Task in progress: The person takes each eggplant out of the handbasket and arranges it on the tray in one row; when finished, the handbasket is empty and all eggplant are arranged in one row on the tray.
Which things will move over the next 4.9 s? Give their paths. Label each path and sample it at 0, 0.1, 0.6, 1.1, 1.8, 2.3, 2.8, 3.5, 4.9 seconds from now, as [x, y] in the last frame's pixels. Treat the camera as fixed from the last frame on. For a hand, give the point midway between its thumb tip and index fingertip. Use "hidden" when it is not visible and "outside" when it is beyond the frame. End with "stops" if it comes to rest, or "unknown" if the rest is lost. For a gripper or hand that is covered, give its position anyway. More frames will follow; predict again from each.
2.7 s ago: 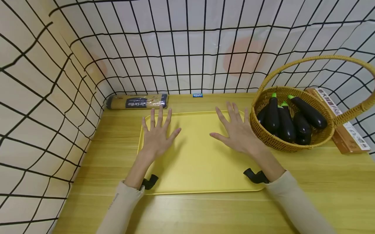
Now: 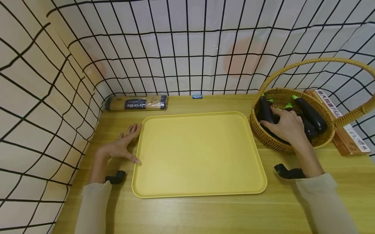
dark purple eggplant: [267, 113] [267, 113] [274, 111] [283, 136] [203, 132] [163, 137] [157, 136] stops
right hand: [268, 114] [267, 112] [274, 110] [282, 133] [204, 131] [164, 136] [157, 133] [155, 133] [268, 116]

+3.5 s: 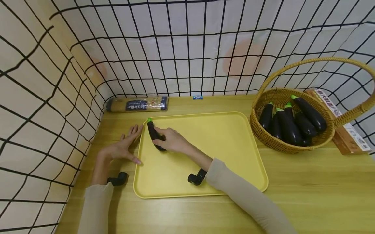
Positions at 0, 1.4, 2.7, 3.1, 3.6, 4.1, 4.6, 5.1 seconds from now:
dark purple eggplant: [288, 127] [288, 127] [288, 127] [285, 125] [284, 119] [280, 126] [247, 127] [199, 130]
right hand: [156, 134] [268, 116] [283, 119] [281, 118] [281, 113] [279, 115] [245, 117] [196, 121]

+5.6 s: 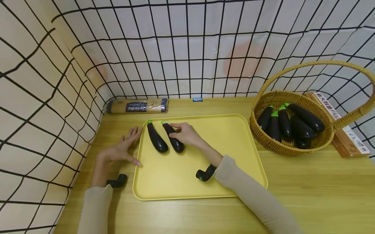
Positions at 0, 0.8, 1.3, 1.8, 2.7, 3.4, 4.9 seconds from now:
dark purple eggplant: [173, 137] [170, 138] [166, 138] stops
dark purple eggplant: [307, 117] [307, 117] [307, 117] [307, 117] [307, 117] [306, 112] [300, 110]
right hand: [172, 129] [170, 134] [166, 135] [176, 130] [285, 110] [305, 109] [301, 108]

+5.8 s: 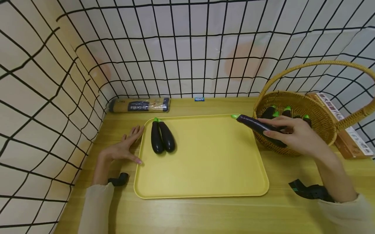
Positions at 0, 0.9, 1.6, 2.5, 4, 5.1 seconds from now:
dark purple eggplant: [260, 129] [188, 131] [177, 136] stops
right hand: [263, 126] [190, 129] [179, 132] [177, 134] [229, 119] [302, 123]

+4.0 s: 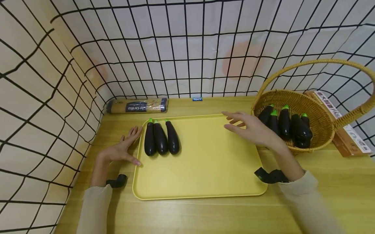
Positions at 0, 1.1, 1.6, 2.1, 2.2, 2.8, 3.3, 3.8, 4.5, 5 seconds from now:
dark purple eggplant: [301, 127] [301, 126] [298, 126] [295, 124] [294, 124] [277, 127] [217, 136] [188, 136] [182, 136] [183, 137]
right hand: [227, 119] [300, 122] [302, 122] [298, 122] [297, 122] [281, 126] [221, 136] [190, 135] [184, 138] [184, 137]

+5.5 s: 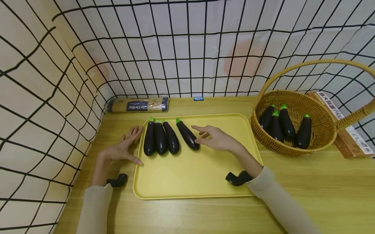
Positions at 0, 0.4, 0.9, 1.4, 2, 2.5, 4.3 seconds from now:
dark purple eggplant: [287, 122] [287, 122] [287, 122] [287, 122] [286, 122] [286, 122] [222, 135]
right hand: [197, 133] [236, 121] [283, 117] [287, 119] [286, 119] [288, 118] [224, 133]

